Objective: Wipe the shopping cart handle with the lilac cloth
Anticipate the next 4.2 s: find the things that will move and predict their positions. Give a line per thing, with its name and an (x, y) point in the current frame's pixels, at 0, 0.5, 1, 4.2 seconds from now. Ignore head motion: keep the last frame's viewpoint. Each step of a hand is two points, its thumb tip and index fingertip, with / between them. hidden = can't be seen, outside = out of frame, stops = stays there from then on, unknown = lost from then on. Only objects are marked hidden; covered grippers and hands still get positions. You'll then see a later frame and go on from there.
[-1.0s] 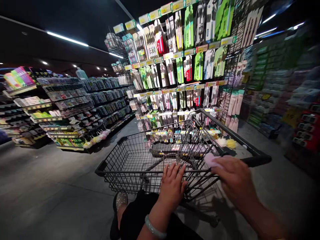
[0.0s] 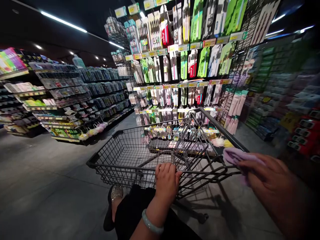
lilac cloth: (240, 160) (214, 162) hidden (194, 153)
left hand: (180, 170)/(179, 172) (205, 178)/(194, 177) (201, 184)/(190, 179) (200, 194)/(185, 189)
right hand: (251, 167)/(240, 164) (219, 169)/(216, 175) (193, 165)/(193, 166) (203, 159)/(204, 159)

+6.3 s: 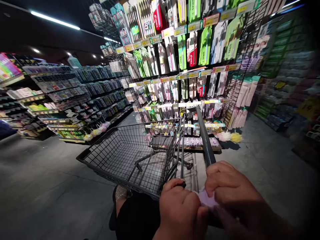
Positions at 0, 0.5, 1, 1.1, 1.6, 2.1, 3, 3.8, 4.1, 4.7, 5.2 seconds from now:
black wire shopping cart: (153, 159) (146, 166) (144, 162) (142, 163) (145, 159) (146, 161) (151, 152) (139, 154) (137, 156) (140, 154) (144, 151)
lilac cloth: (209, 200) (201, 181) (195, 168) (194, 166) (193, 168) (193, 149) (194, 159) (176, 128) (169, 143) (176, 129) (182, 116)
left hand: (200, 204)/(197, 212) (202, 205)/(195, 209) (200, 201)/(191, 207) (200, 199)/(193, 206) (197, 197)/(193, 205) (198, 196)/(195, 205) (186, 187)/(188, 197) (154, 182)/(158, 192) (146, 186)/(151, 198) (172, 189)/(176, 171) (170, 190)/(176, 171)

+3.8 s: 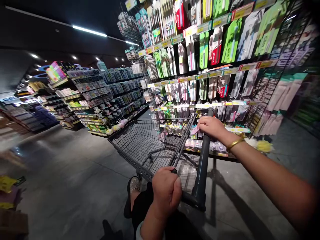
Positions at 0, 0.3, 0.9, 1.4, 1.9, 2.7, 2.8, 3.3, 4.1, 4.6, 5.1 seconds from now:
black wire shopping cart: (161, 152) (159, 153) (163, 152) (167, 150) (166, 150) (167, 149) (165, 150) (160, 155) (169, 154) (172, 153) (182, 152)
lilac cloth: (195, 129) (189, 144) (196, 131) (202, 118) (208, 114) (193, 157) (197, 165) (207, 164) (213, 187) (213, 193) (217, 181)
left hand: (176, 181)/(179, 191) (168, 183)/(172, 195) (195, 191)/(198, 174) (193, 191)/(198, 173) (197, 191)/(200, 173) (200, 189)/(203, 171) (200, 190)/(202, 172) (221, 189)/(208, 172) (181, 174)/(179, 176) (186, 172)/(187, 174) (196, 170)/(198, 165)
right hand: (199, 128)/(198, 133) (194, 139)/(192, 144) (202, 130)/(199, 135) (207, 122)/(202, 124) (209, 113)/(205, 113) (204, 149)/(201, 151) (210, 165)/(206, 162) (221, 175)/(214, 169) (201, 196)/(190, 188) (200, 196)/(193, 189) (217, 195)/(204, 183)

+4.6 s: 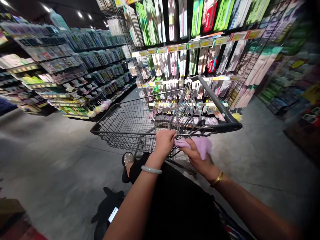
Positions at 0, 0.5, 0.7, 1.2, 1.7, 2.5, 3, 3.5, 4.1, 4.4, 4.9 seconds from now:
black wire shopping cart: (164, 121) (173, 120) (176, 120) (189, 117) (196, 117) (210, 123) (216, 127) (223, 132) (230, 136) (233, 137) (242, 139)
lilac cloth: (198, 145) (201, 136) (196, 133) (184, 123) (196, 123) (205, 139) (202, 145) (190, 141) (187, 145) (209, 143) (183, 144)
left hand: (176, 134)/(177, 137) (184, 132)/(186, 129) (188, 135)/(191, 127) (181, 128)/(177, 130) (176, 127)/(172, 131) (177, 132)/(174, 134) (171, 134)/(170, 133) (175, 140)/(172, 143) (176, 143)/(173, 146) (174, 143)/(172, 148) (171, 142)/(172, 141)
right hand: (188, 149)/(182, 145) (201, 146)/(191, 140) (199, 139)/(192, 133) (188, 130)/(183, 126) (193, 126)/(192, 126) (204, 129)/(204, 132) (200, 133)/(203, 138) (188, 141)/(192, 142) (184, 144)/(187, 145) (210, 142)/(213, 146) (184, 144)/(187, 146)

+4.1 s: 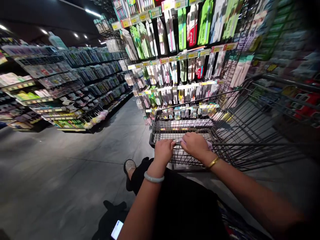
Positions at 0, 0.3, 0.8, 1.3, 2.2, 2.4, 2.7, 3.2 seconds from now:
black wire shopping cart: (220, 130) (222, 130) (230, 131) (233, 132) (229, 133) stops
lilac cloth: (184, 142) (203, 139) (181, 142) (188, 152) (188, 145) (179, 148) (187, 148) (208, 152)
left hand: (175, 142)/(172, 145) (173, 142)/(171, 148) (170, 141)/(171, 141) (177, 144)/(172, 133) (172, 144)/(174, 143) (170, 145)/(173, 140) (171, 145)/(175, 142) (174, 142)/(171, 147)
right hand: (182, 141)/(185, 142) (204, 138)/(207, 141) (182, 141)/(185, 144) (174, 143)/(175, 146) (178, 146)/(176, 142) (184, 153)/(178, 150) (183, 158)/(180, 159) (213, 151)/(209, 150)

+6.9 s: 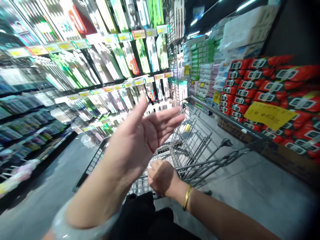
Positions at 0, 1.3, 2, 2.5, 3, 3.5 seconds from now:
black wire shopping cart: (178, 152) hidden (168, 154) (163, 159) (156, 165) (156, 163)
lilac cloth: hidden (181, 176) (182, 182) (192, 166) (191, 162) (180, 172)
right hand: (149, 178)/(152, 176) (185, 179)/(180, 178) (185, 186)/(179, 183) (195, 169)/(191, 163) (181, 140)/(186, 150) (173, 157)/(179, 164)

